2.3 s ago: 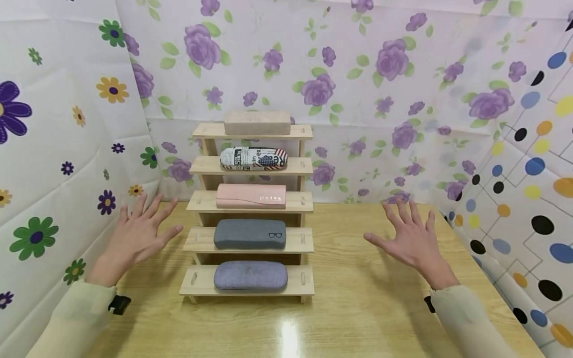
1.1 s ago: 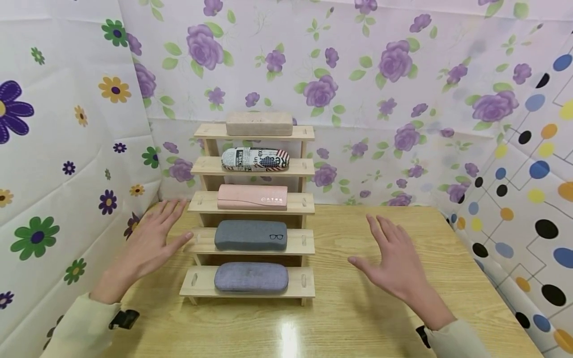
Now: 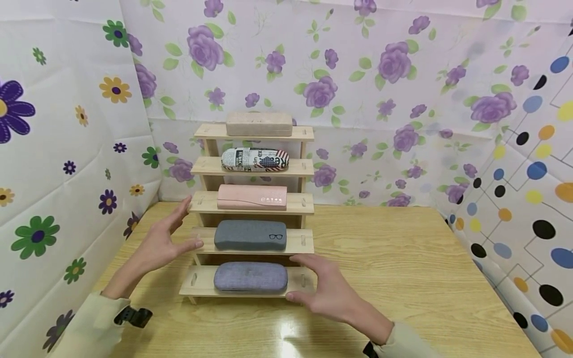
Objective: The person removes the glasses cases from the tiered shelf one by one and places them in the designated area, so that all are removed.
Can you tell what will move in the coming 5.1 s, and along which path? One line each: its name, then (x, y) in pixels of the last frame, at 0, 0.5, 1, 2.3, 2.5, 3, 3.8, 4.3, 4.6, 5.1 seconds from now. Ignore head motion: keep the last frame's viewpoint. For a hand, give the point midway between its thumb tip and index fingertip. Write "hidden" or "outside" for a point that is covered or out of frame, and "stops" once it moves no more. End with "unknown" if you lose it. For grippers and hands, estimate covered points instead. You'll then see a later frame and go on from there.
purple glasses case: (251, 276) (251, 276) (251, 276) (253, 278) (255, 278) (255, 278) (258, 282) (274, 281) (291, 272) (326, 248)
right hand: (284, 273) (278, 275) (271, 274) (270, 276) (271, 277) (270, 277) (273, 277) (290, 275) (307, 265) (342, 244)

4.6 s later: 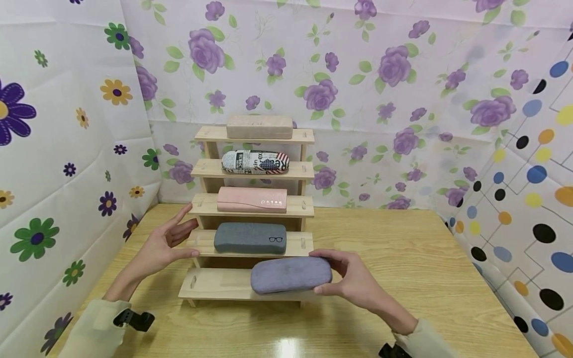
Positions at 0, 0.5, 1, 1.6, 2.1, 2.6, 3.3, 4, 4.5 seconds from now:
purple glasses case: (291, 274) (326, 251) (360, 229) (370, 227) (367, 229) (362, 231) (362, 232) (361, 229) (357, 222)
right hand: (307, 268) (342, 247) (373, 227) (379, 224) (376, 226) (370, 227) (369, 229) (370, 227) (366, 220)

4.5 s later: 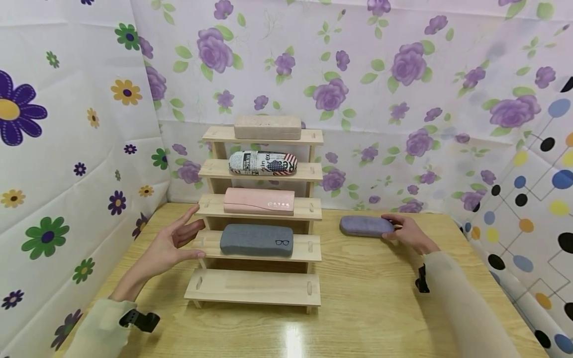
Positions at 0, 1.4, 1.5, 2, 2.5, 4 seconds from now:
right hand: (376, 224) (385, 222) (387, 222) (386, 237) (375, 250) (319, 250)

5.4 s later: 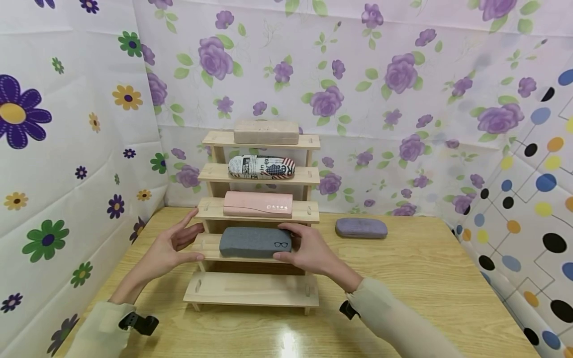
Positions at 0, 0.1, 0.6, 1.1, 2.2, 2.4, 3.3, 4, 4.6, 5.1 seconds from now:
gray glasses case with glasses logo: (256, 242) (256, 241) (258, 242) (260, 243) (263, 244) (264, 244) (266, 243) (279, 245) (309, 246) (345, 245)
right hand: (272, 238) (272, 238) (273, 239) (274, 240) (275, 241) (275, 240) (280, 237) (292, 238) (322, 241) (358, 241)

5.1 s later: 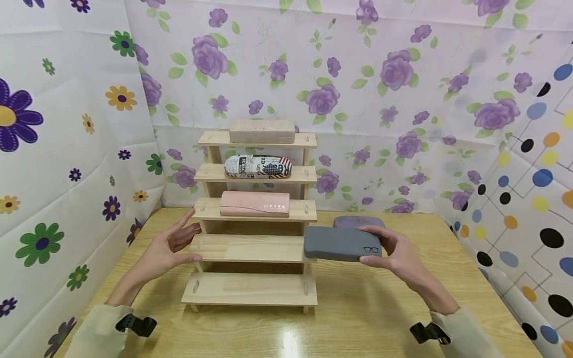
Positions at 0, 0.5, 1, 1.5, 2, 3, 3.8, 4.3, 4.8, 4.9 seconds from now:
gray glasses case with glasses logo: (343, 244) (364, 248) (376, 250) (374, 250) (369, 246) stops
right hand: (355, 239) (377, 243) (386, 245) (381, 244) (376, 240) (376, 241) (381, 242) stops

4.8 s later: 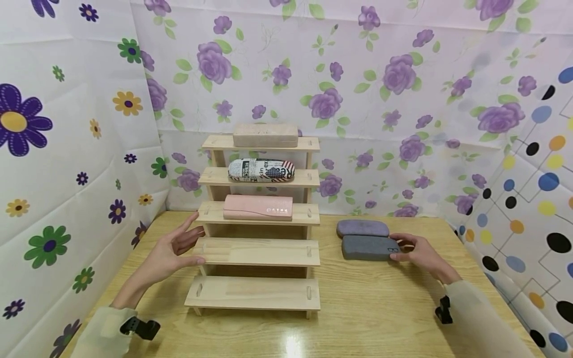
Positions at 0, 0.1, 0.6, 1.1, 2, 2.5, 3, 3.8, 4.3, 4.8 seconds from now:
right hand: (384, 242) (384, 242) (384, 242) (384, 242) (383, 249) (370, 258) (353, 253) (301, 219) (283, 207) (276, 206)

